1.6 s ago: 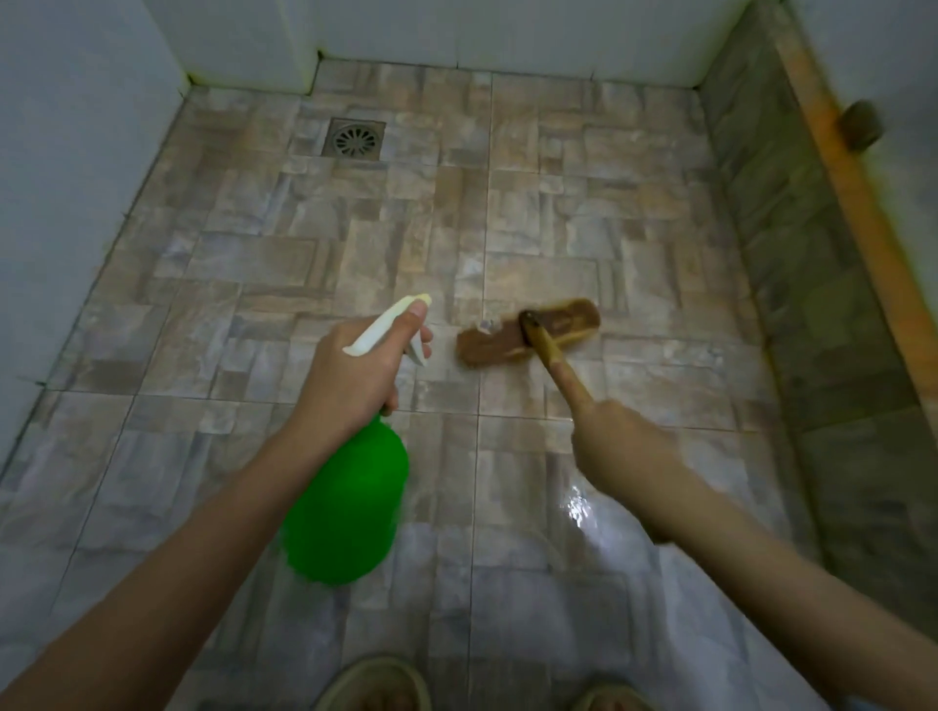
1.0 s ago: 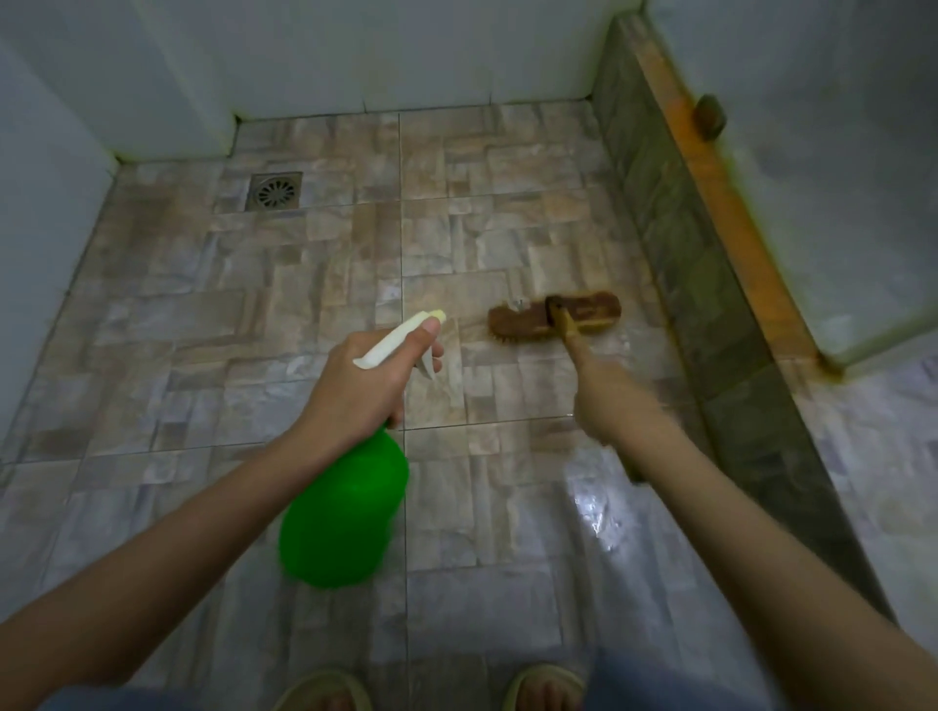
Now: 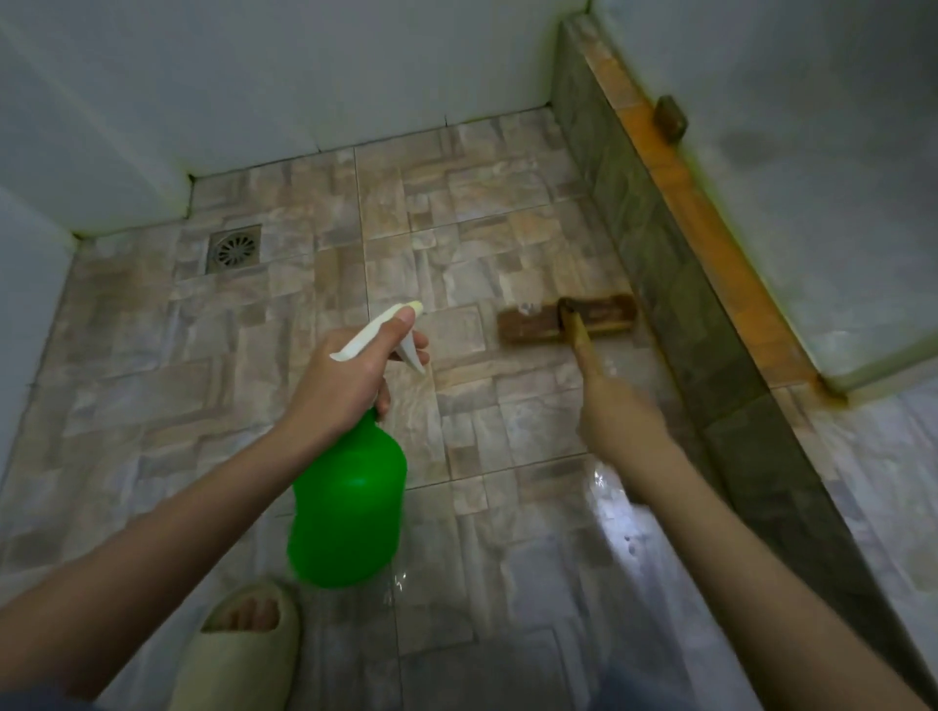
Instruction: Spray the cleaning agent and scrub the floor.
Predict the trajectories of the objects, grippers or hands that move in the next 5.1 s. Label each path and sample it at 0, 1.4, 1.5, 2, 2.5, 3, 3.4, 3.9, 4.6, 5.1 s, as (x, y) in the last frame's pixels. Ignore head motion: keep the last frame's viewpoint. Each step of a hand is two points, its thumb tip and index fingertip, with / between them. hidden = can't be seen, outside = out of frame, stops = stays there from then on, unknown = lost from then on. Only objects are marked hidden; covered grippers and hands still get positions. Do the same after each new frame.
green spray bottle: (353, 475) (259, 347) (262, 354) (267, 394) (246, 421) (178, 428) (123, 430) (52, 429) outside outside
wooden scrub brush: (572, 323) (514, 200) (525, 272) (547, 360) (479, 310) (400, 302) (332, 288) (281, 319) (164, 327) (145, 304)
left hand: (407, 305)/(427, 339) (318, 221)/(343, 266) (320, 227)/(351, 276) (349, 267)/(369, 313) (331, 295)/(351, 338) (243, 285)/(267, 310) (165, 278)/(183, 294) (83, 284)/(114, 310) outside/(1, 369) outside
right hand: (602, 396)/(578, 312) (529, 267)/(523, 201) (529, 360)/(531, 272) (515, 452)/(549, 359) (477, 399)/(482, 313) (420, 393)/(409, 310) (363, 364)/(343, 296) (323, 405)/(287, 321) (224, 396)/(179, 336) (211, 364)/(151, 300)

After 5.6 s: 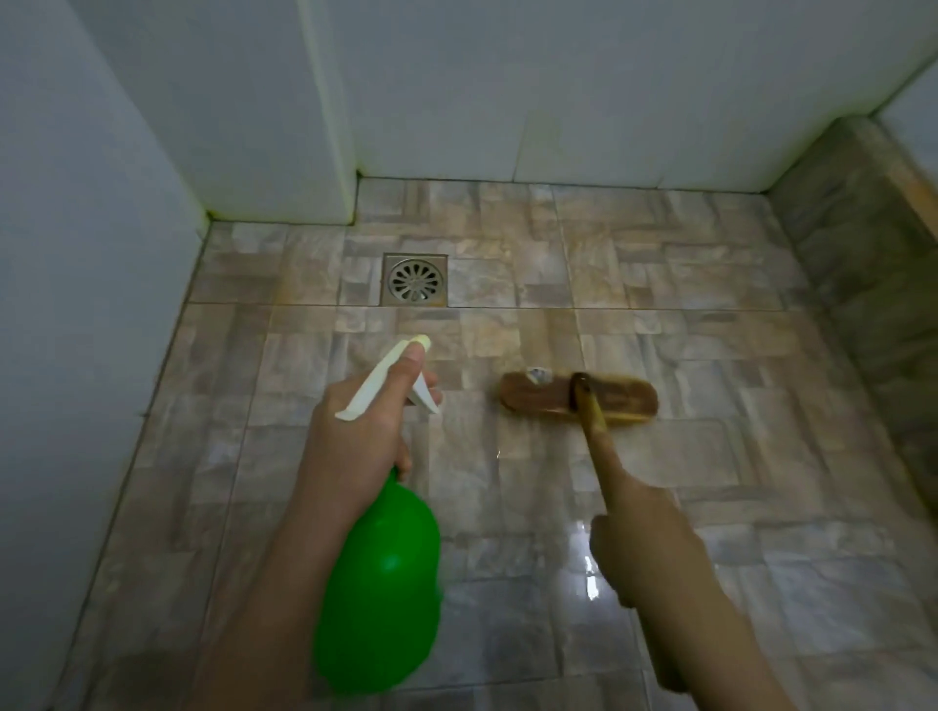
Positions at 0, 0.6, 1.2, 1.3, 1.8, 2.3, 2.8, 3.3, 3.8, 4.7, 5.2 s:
green spray bottle: (383, 551) (537, 488) (651, 459) (657, 454) (652, 430) (619, 376) (584, 358) (558, 359) (527, 369) (423, 388) (388, 436)
wooden scrub brush: (583, 399) (678, 280) (854, 409) (851, 375) (800, 286) (768, 235) (704, 233) (648, 201) (621, 195) (529, 269) (509, 263)
left hand: (418, 333)/(451, 368) (600, 304)/(618, 343) (732, 304)/(735, 347) (740, 302)/(743, 345) (714, 279)/(747, 312) (673, 225)/(698, 264) (620, 211)/(644, 238) (596, 205)/(611, 231) (552, 206)/(568, 227) (427, 207)/(459, 234) (382, 240)/(419, 260)
right hand: (603, 513)/(595, 391) (686, 371)/(684, 280) (830, 519)/(855, 422) (825, 468)/(854, 380) (781, 361)/(806, 289) (777, 305)/(779, 241) (720, 314)/(717, 249) (662, 269)/(658, 204) (632, 263)/(623, 190) (564, 352)/(542, 262) (541, 342)/(512, 258)

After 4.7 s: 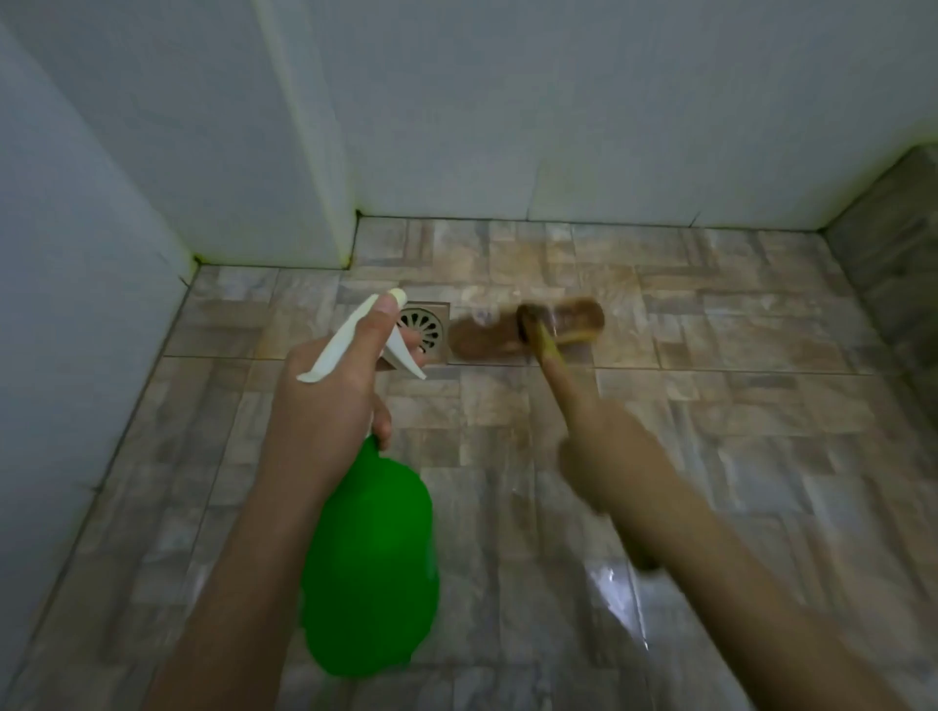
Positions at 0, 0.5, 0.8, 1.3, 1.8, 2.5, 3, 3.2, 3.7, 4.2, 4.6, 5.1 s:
green spray bottle: (371, 525) (318, 593) (251, 622) outside outside outside outside outside (152, 684) (248, 659) (325, 695) outside
wooden scrub brush: (535, 331) (511, 324) (465, 280) (334, 341) (286, 346) (243, 338) (297, 341) (314, 330) (421, 284) (525, 327) (616, 376) (675, 480)
left hand: (388, 279)/(429, 314) (331, 319)/(374, 350) (234, 340)/(277, 353) (57, 424)/(121, 420) outside (59, 426)/(127, 488) (18, 409)/(75, 456) (83, 391)/(148, 441) (155, 373)/(218, 419) (290, 339)/(337, 380) (378, 359)/(420, 401) (480, 462)/(504, 481)
right hand: (577, 432)/(550, 324) (550, 418)/(514, 319) (494, 349)/(471, 266) (421, 435)/(383, 363) (366, 355)/(325, 331) (316, 346)/(272, 317) (361, 352)/(330, 327) (384, 361)/(353, 325) (471, 335)/(426, 267) (562, 384)/(532, 309) (654, 446)/(633, 371) (703, 561)/(685, 460)

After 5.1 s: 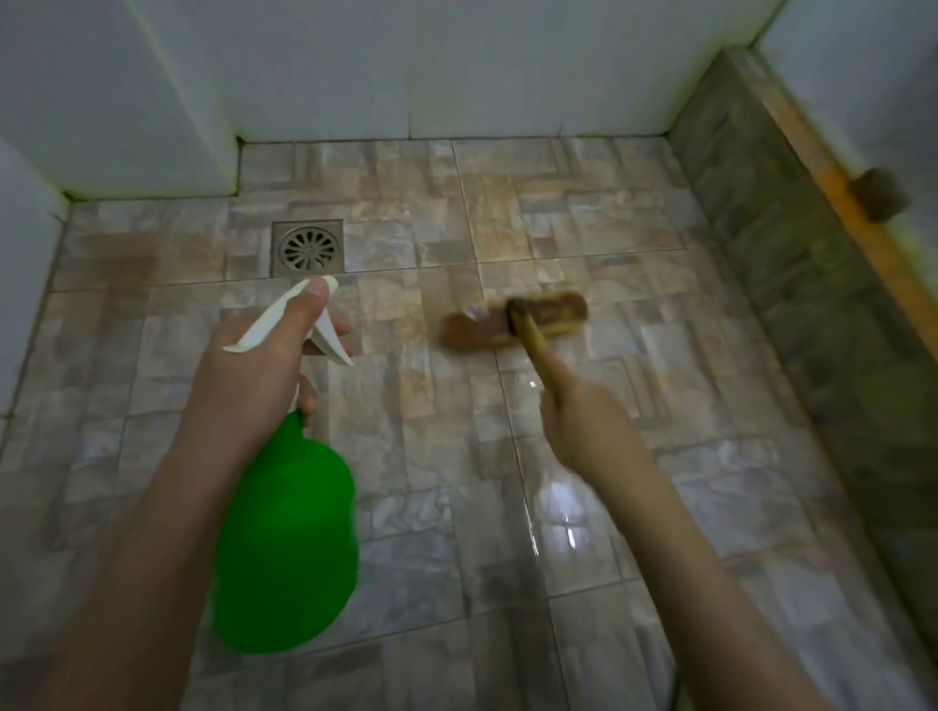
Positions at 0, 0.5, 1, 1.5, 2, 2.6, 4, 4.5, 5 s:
green spray bottle: (289, 506) (246, 558) outside outside outside outside outside (106, 499) (202, 429)
wooden scrub brush: (522, 323) (454, 304) (402, 374) (283, 487) (169, 517) (34, 394) (230, 220) (321, 198) (396, 208)
left hand: (320, 269)/(354, 298) (276, 297)/(315, 324) (165, 435)/(228, 446) outside outside outside outside/(15, 382) (69, 245)/(127, 288) (225, 233)/(238, 269)
right hand: (548, 380)/(526, 304) (494, 360)/(464, 298) (447, 444)/(416, 371) (354, 591)/(305, 500) (269, 585)/(182, 519) (162, 403)/(88, 374) (295, 260)/(263, 224) (363, 253)/(314, 187) (424, 264)/(414, 211)

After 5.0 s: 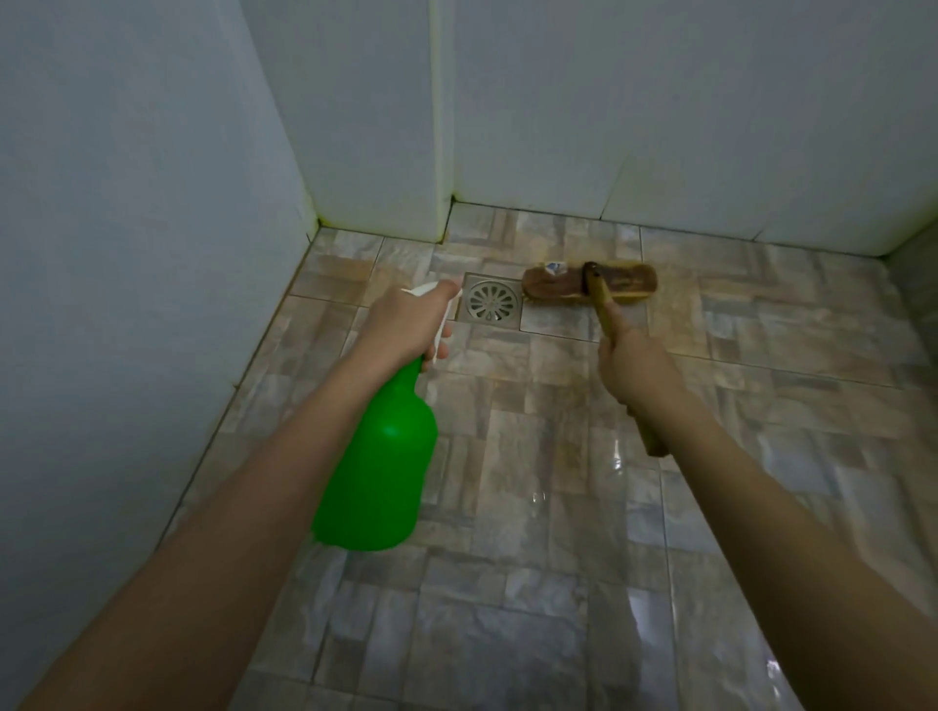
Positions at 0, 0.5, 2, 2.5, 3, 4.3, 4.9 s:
green spray bottle: (384, 444) (384, 442) (356, 492) (359, 509) (366, 502) (355, 522) (376, 536)
wooden scrub brush: (595, 284) (595, 282) (540, 279) (567, 285) (565, 306) (548, 283) (562, 273)
left hand: (456, 281)/(449, 311) (449, 271)/(444, 312) (384, 285)/(410, 319) (381, 293)/(410, 320) (388, 293)/(418, 319) (370, 301)/(401, 336) (380, 315)/(422, 347)
right hand: (609, 341)/(610, 290) (600, 323)/(608, 280) (562, 314)/(549, 266) (587, 321)/(574, 275) (594, 338)/(576, 291) (565, 319)/(550, 267) (569, 314)/(560, 260)

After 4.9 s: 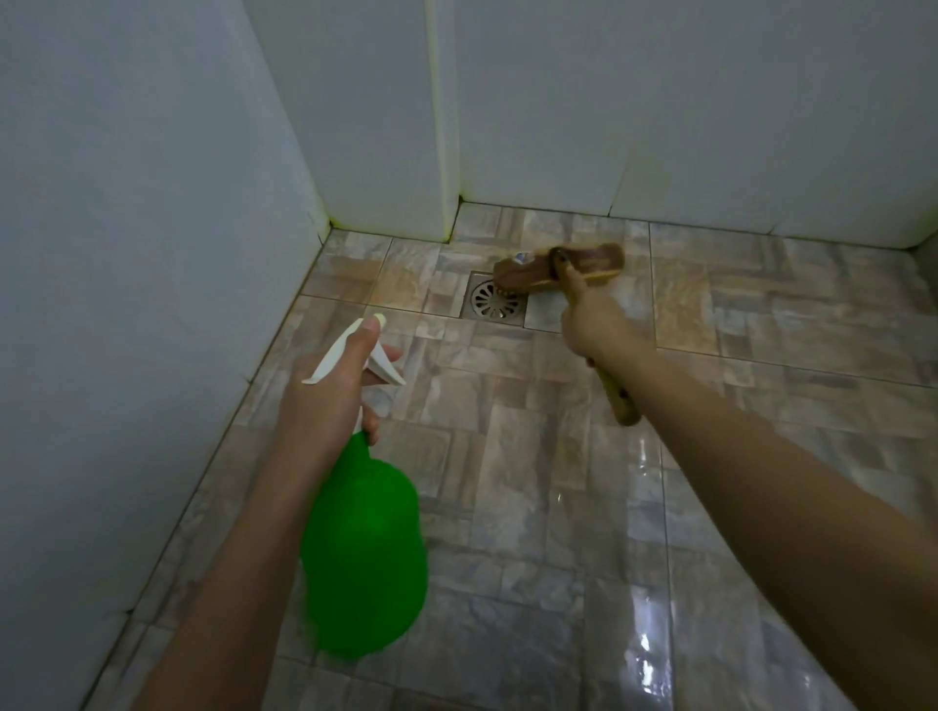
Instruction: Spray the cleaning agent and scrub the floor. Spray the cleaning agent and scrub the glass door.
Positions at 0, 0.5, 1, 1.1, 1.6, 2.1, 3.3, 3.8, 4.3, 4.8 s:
green spray bottle: (363, 520) (411, 467) hidden hidden hidden hidden hidden hidden hidden hidden
wooden scrub brush: (563, 270) (558, 276) outside outside hidden hidden hidden hidden hidden hidden
left hand: (372, 310)/(410, 340) (422, 263)/(456, 283) unknown
right hand: (571, 311)/(561, 257) (580, 318)/(575, 272) outside unknown

